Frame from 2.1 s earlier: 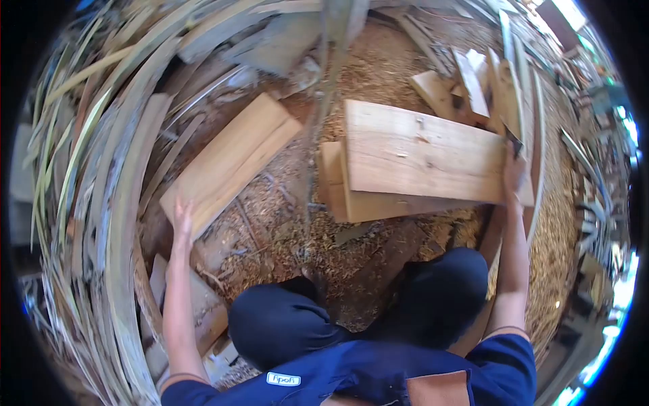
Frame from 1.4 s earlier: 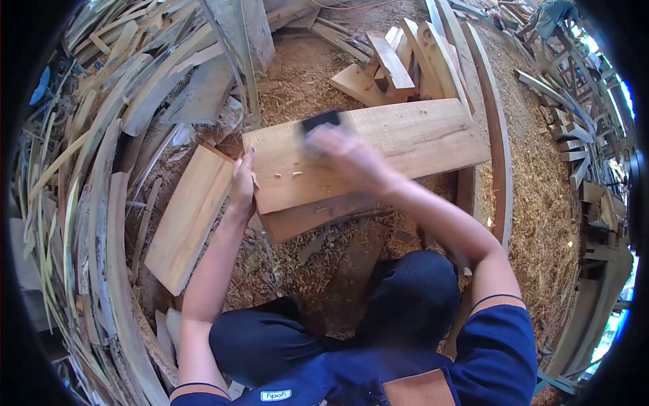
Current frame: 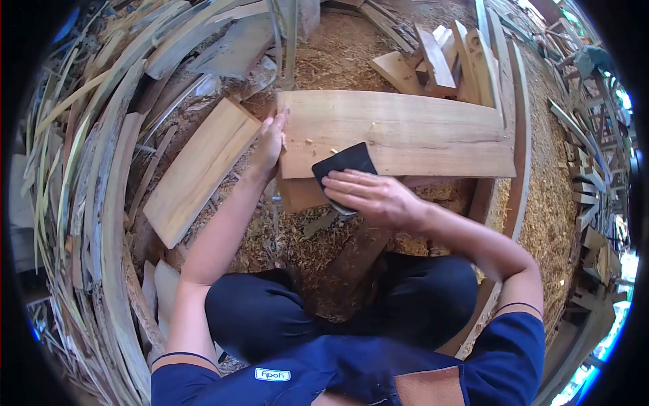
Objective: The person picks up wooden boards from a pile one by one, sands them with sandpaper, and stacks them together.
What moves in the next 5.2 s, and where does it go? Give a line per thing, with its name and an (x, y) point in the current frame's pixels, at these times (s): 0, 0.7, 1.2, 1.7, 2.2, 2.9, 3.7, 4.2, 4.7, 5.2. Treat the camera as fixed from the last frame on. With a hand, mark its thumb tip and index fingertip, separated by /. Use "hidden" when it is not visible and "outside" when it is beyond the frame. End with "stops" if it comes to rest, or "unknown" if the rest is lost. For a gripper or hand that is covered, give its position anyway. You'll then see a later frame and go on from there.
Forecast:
black sandpaper sheet: (346, 175) (336, 115) (531, 160) (544, 157) (397, 57) (509, 143) (508, 153) (490, 148) (504, 145) (487, 131)
wooden board with knot and dark streak: (396, 134) (401, 135) (408, 140) (404, 138) (225, 165) (204, 170) stops
left hand: (282, 105)/(294, 107) (259, 105)/(295, 109) (283, 115)/(292, 117) (274, 107)/(294, 116) (149, 233)/(161, 222) (143, 228)/(147, 220) (231, 176)/(233, 146) (267, 184)/(260, 157) (297, 179)/(309, 193) (290, 162)/(296, 166)
right hand: (365, 192)/(342, 181) (349, 144)/(334, 125) (535, 154)/(524, 153) (554, 159)/(544, 159) (413, 51)/(401, 50) (520, 139)/(513, 138) (510, 153)/(505, 151) (487, 152)/(488, 160) (504, 147)/(498, 148) (482, 144)/(485, 139)

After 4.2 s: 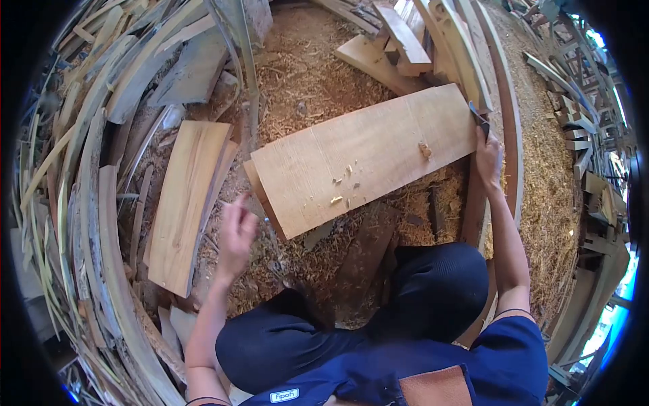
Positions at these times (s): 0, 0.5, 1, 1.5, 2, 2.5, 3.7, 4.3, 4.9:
black sandpaper sheet: (480, 122) (495, 117) (475, 105) (454, 80) (361, 101) (305, 158) (374, 147) (438, 81) (367, 113)
pale wooden board with small dark spot: (365, 154) (372, 159) (369, 143) (361, 145) (367, 141) (372, 139) (366, 142) (339, 150) (339, 155)
left hand: (253, 216)/(239, 188) (282, 213)/(299, 220) (271, 191)/(279, 190) (271, 189)/(255, 172) (230, 190)/(246, 179) (267, 186)/(265, 172) (275, 179)/(268, 166) (254, 177)/(270, 163) (224, 171)/(267, 163)
right hand: (478, 127)/(479, 134) (495, 119)/(489, 120) (473, 121)/(473, 114) (450, 96)/(446, 79) (363, 128)/(356, 112) (321, 180)/(300, 164) (397, 167)/(381, 150) (428, 93)/(426, 77) (371, 144)/(353, 118)

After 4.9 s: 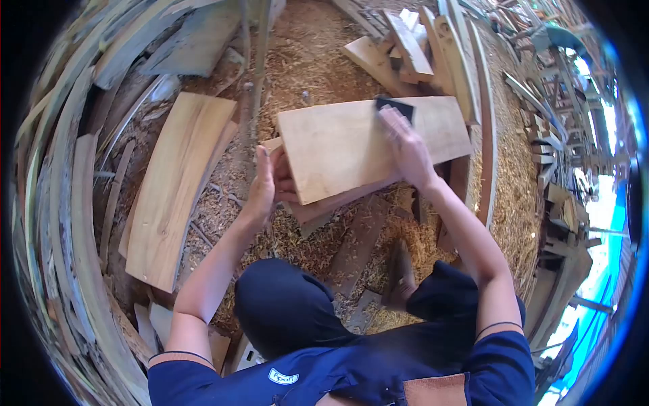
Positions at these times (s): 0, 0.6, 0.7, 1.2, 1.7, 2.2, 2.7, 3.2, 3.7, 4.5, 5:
black sandpaper sheet: (396, 112) (462, 134) (434, 136) (494, 159) (469, 169) (424, 141) (423, 140) (423, 140) (427, 139) (469, 154) (351, 158)
pale wooden board with small dark spot: (370, 145) (369, 137) (370, 137) (377, 137) (377, 120) (174, 159) (165, 195) (171, 171) stops
plain pale wooden board: hidden hidden hidden hidden hidden (376, 137) (376, 137) (376, 137) (376, 137) (387, 144) (404, 145)
left hand: (257, 146)/(291, 145) (311, 157)/(304, 154) (326, 167)/(308, 154) (333, 149)/(330, 153) (336, 162)/(337, 150) (137, 281)/(138, 260) (153, 292)/(149, 278) (135, 266)/(135, 255) (272, 192)/(261, 170) (297, 178)/(286, 150) (306, 178)/(289, 150)
right hand: (394, 140)/(382, 114) (447, 141)/(452, 128) (425, 155)/(423, 136) (498, 151)/(491, 149) (471, 163)/(461, 162) (416, 154)/(421, 138) (412, 152)/(417, 135) (412, 152)/(417, 135) (415, 150)/(421, 135) (470, 156)/(462, 151) (356, 177)/(347, 155)

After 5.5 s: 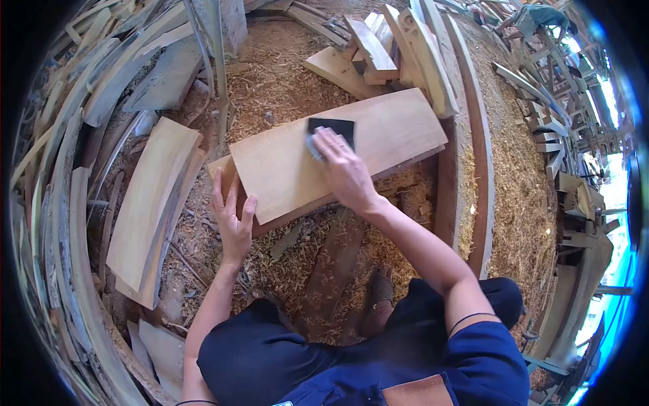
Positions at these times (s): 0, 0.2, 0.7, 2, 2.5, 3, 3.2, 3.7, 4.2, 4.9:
black sandpaper sheet: (331, 137) (405, 98) (334, 131) (414, 109) (401, 91) (438, 111) (438, 113) (447, 117) (417, 115) (395, 115)
plain pale wooden board: (340, 150) (332, 154) (333, 154) (333, 155) (332, 155) (336, 153) (335, 151) (359, 131) (146, 181) (144, 212)
left hand: (252, 197)/(238, 175) (252, 198)/(237, 176) (253, 198)/(239, 177) (251, 198)/(238, 177) (252, 198)/(239, 178) (275, 201)/(236, 179) (277, 199)/(235, 175) (271, 179)/(277, 178) (95, 260)/(104, 250) (98, 281)/(104, 270)
right hand: (331, 159)/(319, 136) (397, 109)/(389, 95) (340, 155)/(320, 140) (401, 121)/(400, 113) (385, 106)/(376, 88) (435, 121)/(436, 117) (433, 123)/(437, 115) (441, 118)/(445, 108) (415, 131)/(416, 119) unknown

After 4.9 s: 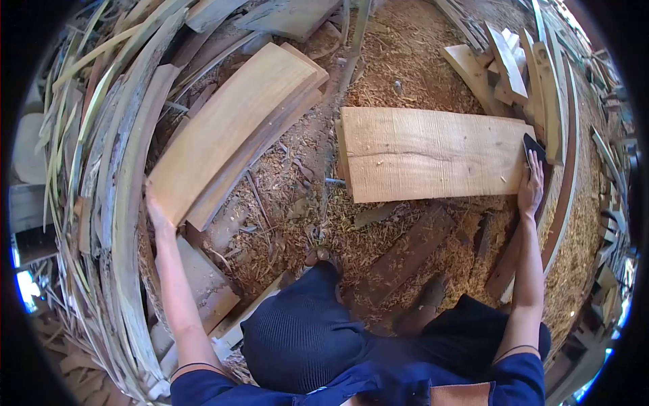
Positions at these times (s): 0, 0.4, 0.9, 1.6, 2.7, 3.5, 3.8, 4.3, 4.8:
black sandpaper sheet: (520, 143) (510, 138) (555, 161) (575, 178) (402, 103) (519, 157) (537, 167) (521, 125) (485, 117)
wooden board with long dark crack: (436, 153) (436, 153) (441, 157) (446, 160) (449, 159) (448, 160) (443, 157) (451, 157) (452, 160)
left hand: (150, 184)/(161, 175) (258, 154)/(239, 128) (345, 164)/(343, 148) (349, 165)/(346, 150) (328, 154)/(346, 149) (368, 180)/(351, 152) (365, 186)/(346, 154) (372, 187)/(350, 155) (371, 186)/(347, 152)

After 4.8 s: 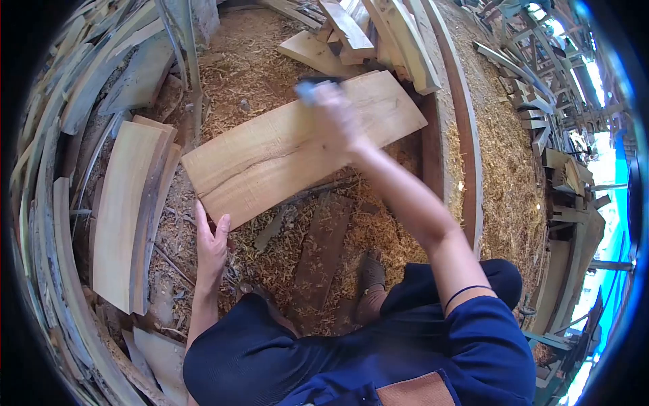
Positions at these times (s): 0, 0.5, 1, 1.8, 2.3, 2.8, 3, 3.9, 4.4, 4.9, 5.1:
black sandpaper sheet: (318, 89) (396, 93) (379, 123) (435, 111) (445, 88) (203, 59) (147, 105) (313, 91) (385, 73) (390, 100) (274, 178)
wooden board with long dark crack: (304, 147) (297, 149) (299, 150) (294, 142) (273, 142) (117, 204) (103, 227) (115, 216) stops
light wooden board with saw marks: hidden hidden hidden hidden hidden (264, 156) (264, 156) (285, 150) (295, 143) stops
left hand: (227, 215)/(199, 194) (224, 216)/(203, 197) (221, 214)/(201, 196) (224, 220)/(195, 195) (166, 213)/(184, 203) (92, 317)/(94, 303) (98, 327)/(98, 315) (222, 208)/(204, 190) stops
right hand: (319, 110)/(317, 93) (381, 106)/(381, 92) (382, 145)/(374, 127) (438, 99)/(430, 94) (450, 76)/(440, 80) (197, 52)/(199, 70) (139, 88)/(152, 102) (309, 117)/(299, 95) (368, 92)/(367, 68) (385, 117)/(381, 101) (299, 190)/(280, 172)

